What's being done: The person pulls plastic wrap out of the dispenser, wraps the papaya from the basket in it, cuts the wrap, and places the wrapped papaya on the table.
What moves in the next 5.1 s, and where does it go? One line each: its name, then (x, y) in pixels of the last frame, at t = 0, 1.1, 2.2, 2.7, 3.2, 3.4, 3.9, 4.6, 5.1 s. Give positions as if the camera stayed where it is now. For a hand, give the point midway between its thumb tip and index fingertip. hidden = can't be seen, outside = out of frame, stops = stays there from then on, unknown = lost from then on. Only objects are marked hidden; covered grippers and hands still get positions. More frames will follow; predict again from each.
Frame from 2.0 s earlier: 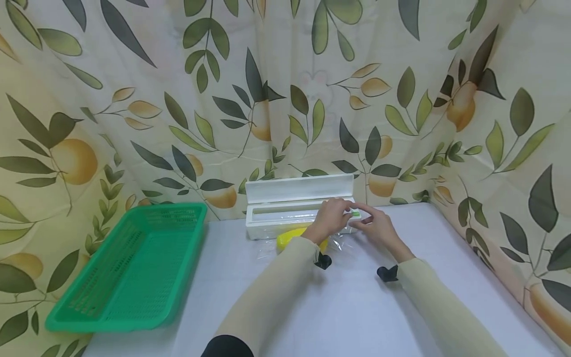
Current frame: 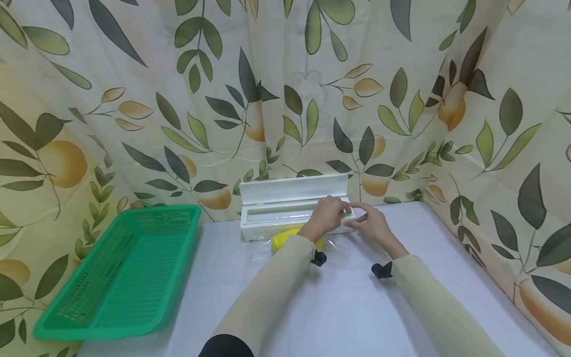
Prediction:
small green slide cutter: (344, 212) (308, 217) (245, 219) (246, 219) hidden hidden hidden hidden hidden
left hand: (355, 214) (319, 216) (254, 221) (253, 222) (263, 221) (264, 223) (263, 224) (262, 227) (263, 233)

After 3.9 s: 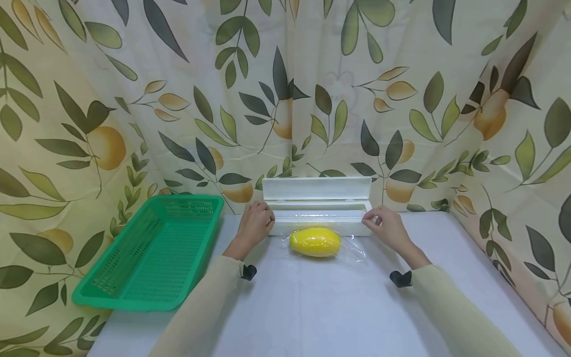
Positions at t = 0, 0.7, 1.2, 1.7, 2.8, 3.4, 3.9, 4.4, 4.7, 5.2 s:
yellow papaya: (316, 242) (316, 246) (317, 249) (317, 255) (317, 267) stops
sheet of clear plastic wrap: (318, 238) (318, 242) (319, 244) (319, 253) (319, 266) stops
left hand: (283, 220) (282, 224) (283, 229) (282, 245) (280, 266) (284, 273) (283, 261) (282, 262) (279, 259) (306, 257)
right hand: (373, 221) (375, 223) (376, 225) (381, 244) (379, 260) (378, 263) (374, 270) (376, 270) (381, 262) (360, 252)

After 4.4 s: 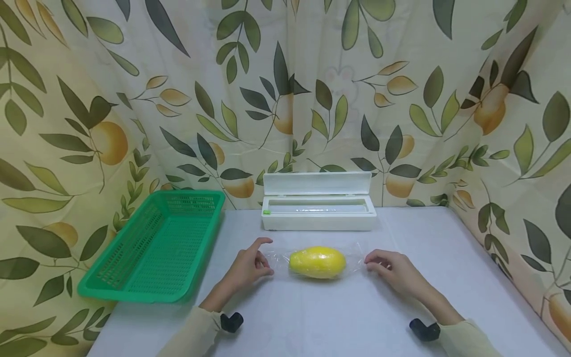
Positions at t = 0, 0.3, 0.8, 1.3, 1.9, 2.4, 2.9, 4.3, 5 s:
sheet of clear plastic wrap: (318, 261) (318, 262) (318, 262) (320, 263) (323, 267) (326, 270) (325, 271) (323, 263) (323, 257)
left hand: (283, 256) (280, 254) (307, 251) (326, 264) (322, 260) (323, 262) (323, 261) (328, 286) (335, 278)
right hand: (375, 264) (381, 256) (360, 246) (334, 250) (339, 255) (341, 260) (340, 261) (347, 289) (344, 273)

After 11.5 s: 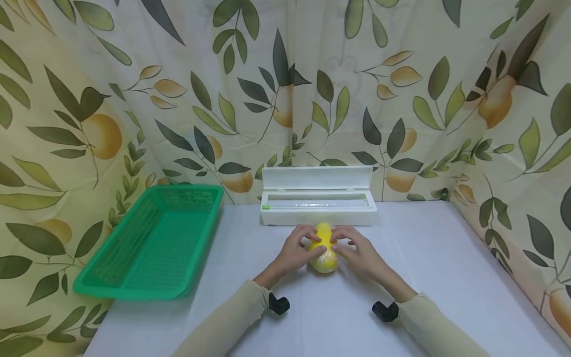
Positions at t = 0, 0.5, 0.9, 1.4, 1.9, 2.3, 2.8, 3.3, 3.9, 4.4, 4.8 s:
left hand: (333, 244) (336, 240) (340, 244) (328, 244) (329, 252) (323, 257) (327, 262) (334, 266) (331, 258) (333, 255) (334, 251)
right hand: (341, 244) (355, 233) (361, 231) (363, 225) (344, 253) (347, 260) (344, 265) (342, 256) (340, 262) (340, 256) (341, 254)

